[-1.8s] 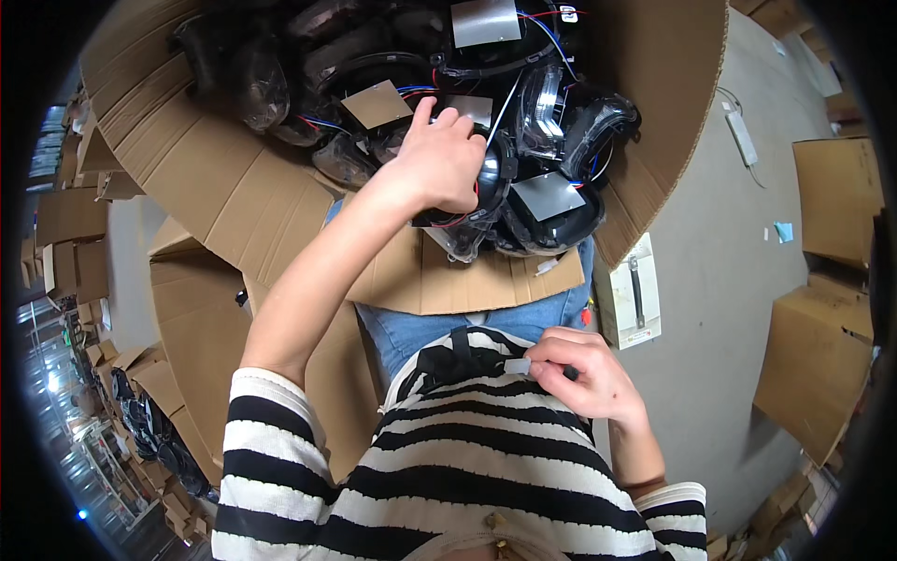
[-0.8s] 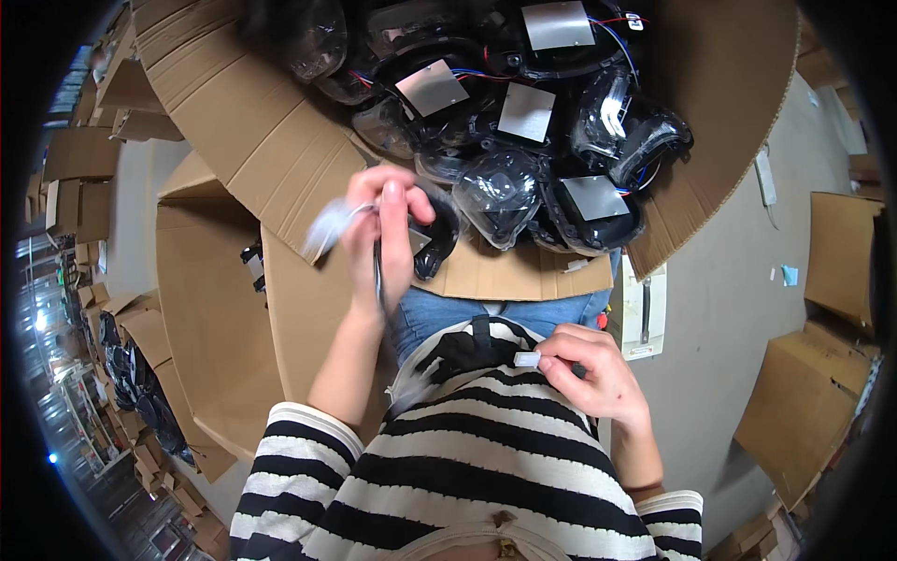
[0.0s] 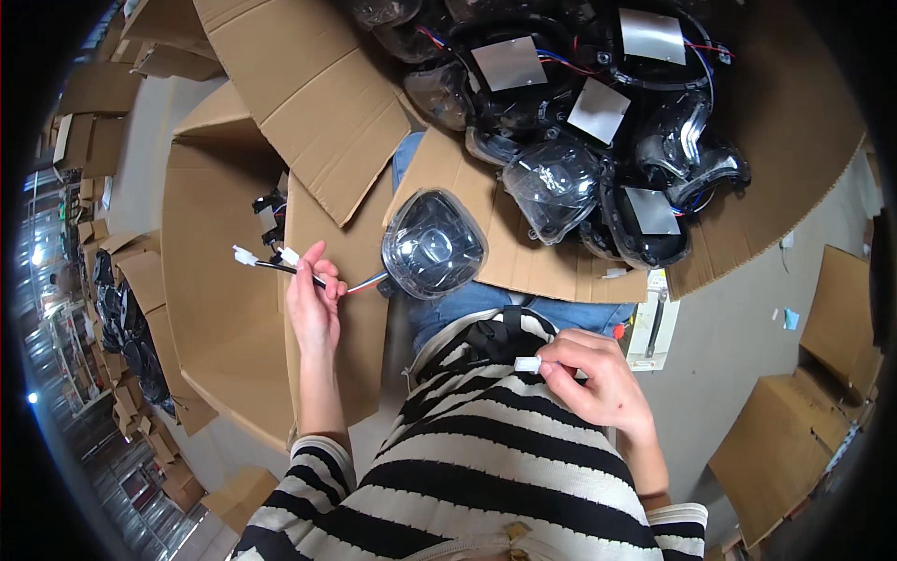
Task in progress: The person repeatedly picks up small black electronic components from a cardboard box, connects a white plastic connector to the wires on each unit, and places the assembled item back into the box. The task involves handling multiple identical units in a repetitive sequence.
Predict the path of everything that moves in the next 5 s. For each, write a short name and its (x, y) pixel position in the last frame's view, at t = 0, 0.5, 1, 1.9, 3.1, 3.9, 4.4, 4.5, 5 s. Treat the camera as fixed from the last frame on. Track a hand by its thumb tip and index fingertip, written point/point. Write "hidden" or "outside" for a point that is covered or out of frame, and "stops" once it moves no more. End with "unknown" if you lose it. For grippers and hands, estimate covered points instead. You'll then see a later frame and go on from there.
white test connector with lead: (527, 365) (476, 348) (484, 342) (519, 343) (521, 344) (601, 349) (608, 291) (624, 287) (597, 325)
black lamp unit with clear lens: (433, 244) (452, 263) (458, 238) (464, 249) (466, 251) hidden hidden hidden hidden
black lamp unit with clear lens: (648, 222) (648, 222) (648, 222) (648, 222) (648, 222) (648, 222) (649, 235) (654, 234) (642, 275)
left hand: (297, 260)/(321, 244) (448, 358)/(463, 365) (445, 343)/(470, 310) (454, 337)/(470, 320) (438, 336)/(447, 332) (236, 222)/(241, 217) (639, 221)/(647, 204) (641, 228)/(655, 205) (654, 249)/(641, 229)
right hand: (547, 369)/(547, 364) (496, 353)/(494, 347) (502, 348)/(500, 353) (536, 349)/(534, 350) (542, 352)/(543, 351) (611, 359)/(610, 357) (617, 307)/(622, 303) (633, 299)/(639, 296) (598, 344)/(605, 336)

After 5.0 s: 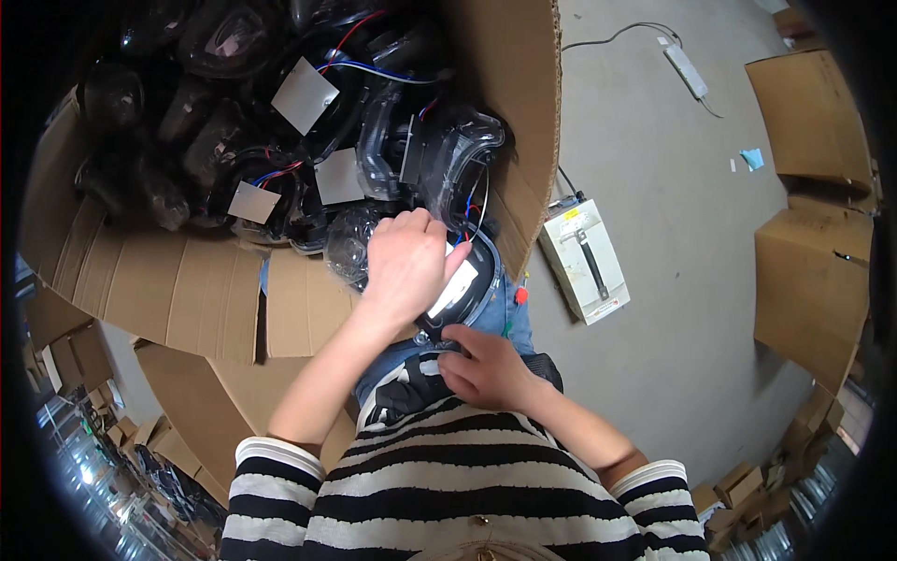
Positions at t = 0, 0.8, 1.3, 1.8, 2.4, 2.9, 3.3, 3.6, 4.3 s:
white test connector with lead: (437, 356) (447, 381) (454, 397) (451, 390) (396, 419) (359, 408) (346, 404) (336, 396) (352, 404)
black lamp unit with clear lens: (462, 285) (402, 333) (423, 345) (316, 358) (298, 350) (335, 365) (320, 362) (324, 357) (327, 354)
black lamp unit with clear lens: (460, 158) (477, 245) (469, 275) (347, 218) stops
left hand: (460, 254)/(434, 245) (449, 328)/(429, 304) (417, 338)/(414, 326) (276, 331)/(282, 324) (231, 387)/(234, 374) (319, 385)/(296, 368) (307, 385)/(290, 367) (326, 402)/(323, 380) (331, 437)/(348, 452)
right hand: (449, 370)/(448, 363) (421, 437)/(416, 431) (468, 394)/(463, 391) (465, 390)/(460, 386) (409, 416)/(405, 413) (368, 406)/(367, 404) (355, 403)/(356, 401) (344, 395)/(346, 393) (358, 400)/(360, 401)

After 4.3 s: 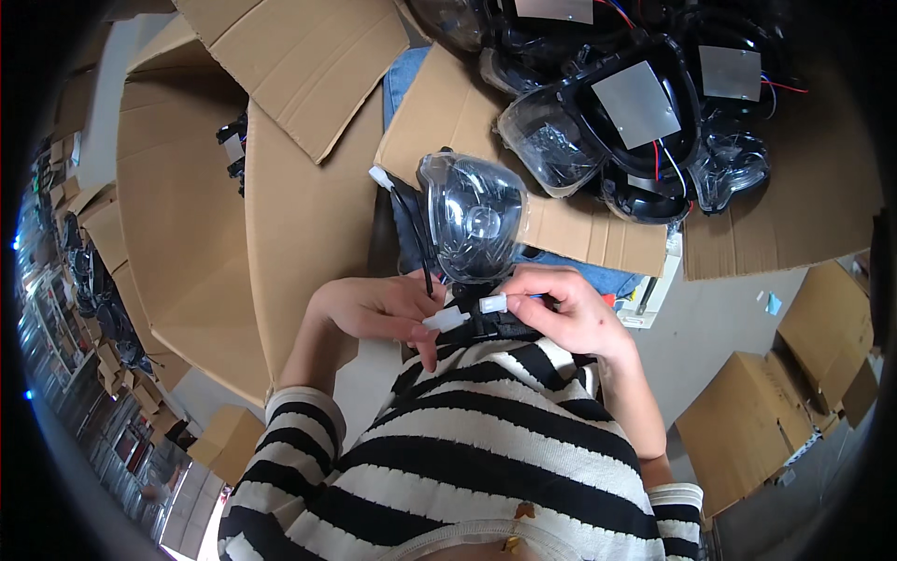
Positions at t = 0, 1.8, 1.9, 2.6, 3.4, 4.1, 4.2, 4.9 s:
white test connector with lead: (492, 304) (430, 285) (431, 282) (459, 325) (531, 325) (581, 310) (584, 313) (589, 324)
black lamp unit with clear lens: (472, 215) (474, 200) (474, 199) (473, 199) (489, 207) (396, 186) (253, 216) hidden
left hand: (423, 334)/(425, 361) (469, 333)/(462, 322) (464, 337)/(461, 322) (441, 242)/(472, 237) (477, 329)/(441, 325) (108, 395)/(146, 398) unknown
right hand: (511, 305)/(507, 306) (456, 293)/(452, 292) (457, 289)/(455, 288) (485, 323)/(485, 315) (553, 330)/(554, 328) (596, 320)/(590, 311) (597, 327)/(592, 317) (608, 335)/(608, 328)

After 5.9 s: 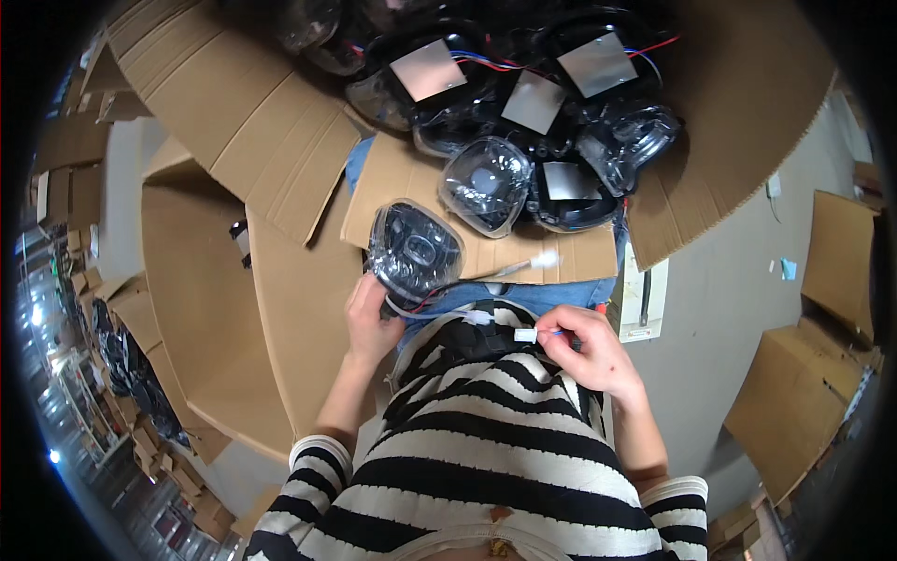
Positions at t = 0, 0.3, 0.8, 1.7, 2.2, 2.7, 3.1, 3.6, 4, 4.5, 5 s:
white test connector with lead: (526, 335) (514, 340) (520, 343) (517, 349) (501, 321) (498, 315) (498, 318) (557, 310) (571, 353) (539, 361) (546, 342)
black lamp unit with clear lens: (415, 252) (416, 258) (422, 241) stops
left hand: (397, 300)/(396, 278) (384, 330)/(373, 304) (431, 336)/(450, 309) (465, 306)/(474, 286) (458, 311)/(463, 312) (449, 311)/(459, 314) (456, 315)/(467, 319) (452, 336)/(460, 325) (455, 345)/(462, 334) (448, 331)/(453, 328) (442, 325)/(446, 321)
right hand: (544, 338)/(543, 334) (533, 341)/(534, 337) (540, 344)/(540, 342) (535, 350)/(537, 345) (519, 326)/(519, 324) (519, 319)/(521, 314) (517, 322)/(520, 316) (573, 313)/(575, 313) (583, 352)/(587, 345) (556, 360)/(560, 353) (567, 340)/(573, 336)

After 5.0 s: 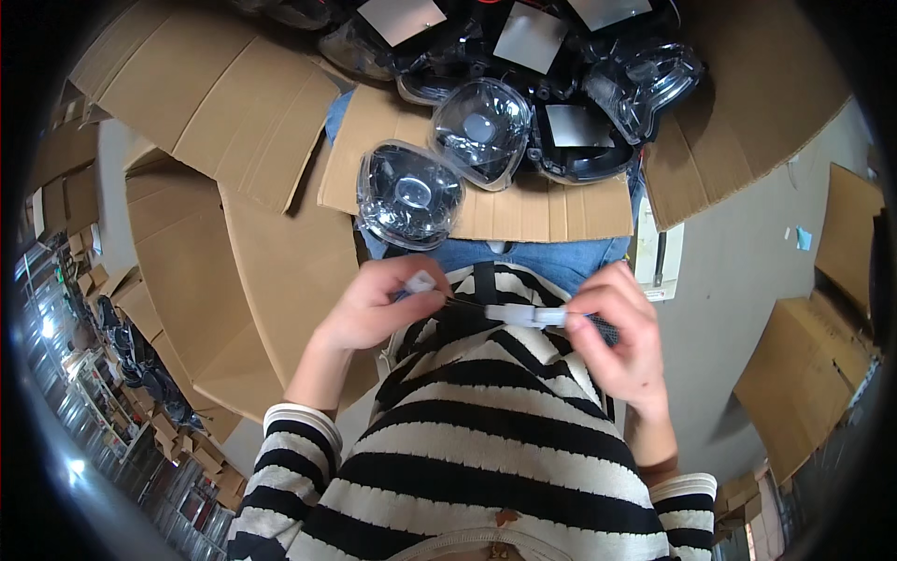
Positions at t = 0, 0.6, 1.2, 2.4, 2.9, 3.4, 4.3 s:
white test connector with lead: (551, 317) (757, 182) (732, 124) (742, 96) (781, 208) (587, 294) (530, 279)
black lamp unit with clear lens: (409, 194) (208, 295) hidden hidden hidden hidden hidden
black lamp unit with clear lens: (402, 20) (402, 20) (402, 20) (402, 20) (402, 20) (402, 20) (430, 127)
large cardboard box of lamps: (462, 67) (462, 67) outside outside (482, 17) stops
left hand: (431, 296)/(435, 291) (116, 304)/(123, 297) (226, 114)/(213, 111) (216, 80)/(234, 83) outside unknown
right hand: (576, 314)/(583, 310) (761, 200)/(756, 193) (742, 131)/(743, 133) (755, 110)/(754, 109) (784, 224)/(780, 224) (605, 300)/(604, 295) (557, 285)/(557, 281)

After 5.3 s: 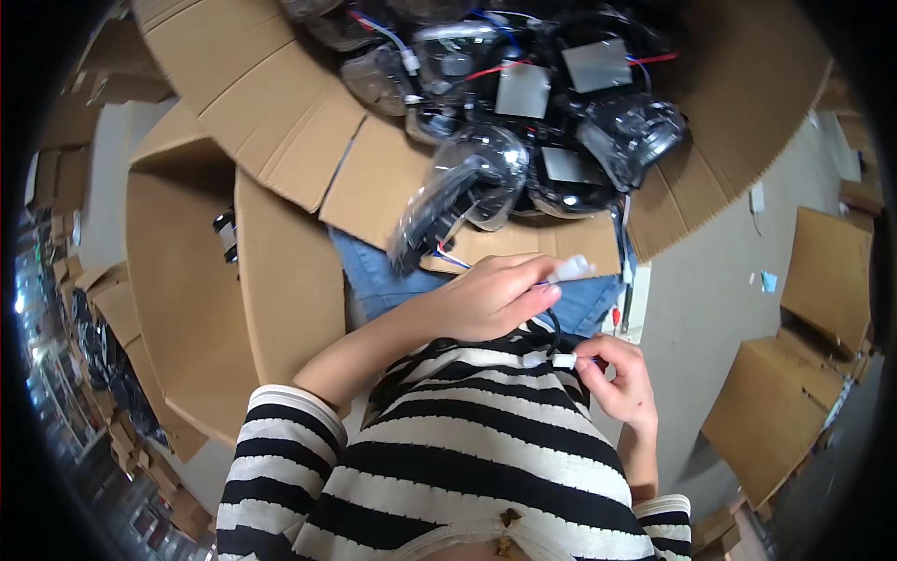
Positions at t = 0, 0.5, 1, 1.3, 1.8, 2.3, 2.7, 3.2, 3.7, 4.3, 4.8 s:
white test connector with lead: (563, 360) (644, 351) (678, 351) (670, 340) (681, 311) (712, 331) (712, 340) (701, 314) (686, 341) (647, 329) (631, 329)
black lamp unit with clear lens: (435, 217) (510, 237) (583, 230) (597, 224) (539, 223) (577, 243) (462, 237) (332, 237) (248, 241) hidden hidden
left hand: (544, 294)/(557, 285) (611, 346)/(635, 326) (660, 342)/(631, 359) (659, 331)/(626, 354) (680, 296)/(648, 320) (669, 272)/(664, 277) (683, 269)/(685, 268) (679, 273)/(684, 273) unknown
right hand: (580, 363)/(578, 361) (653, 354)/(651, 351) (685, 352)/(681, 350) (678, 341)/(675, 341) (686, 315)/(683, 320) (714, 333)/(713, 327) (715, 347)/(715, 344) (703, 322)/(702, 325) (690, 348)/(688, 349) (655, 339)/(652, 339) (641, 337)/(640, 338)

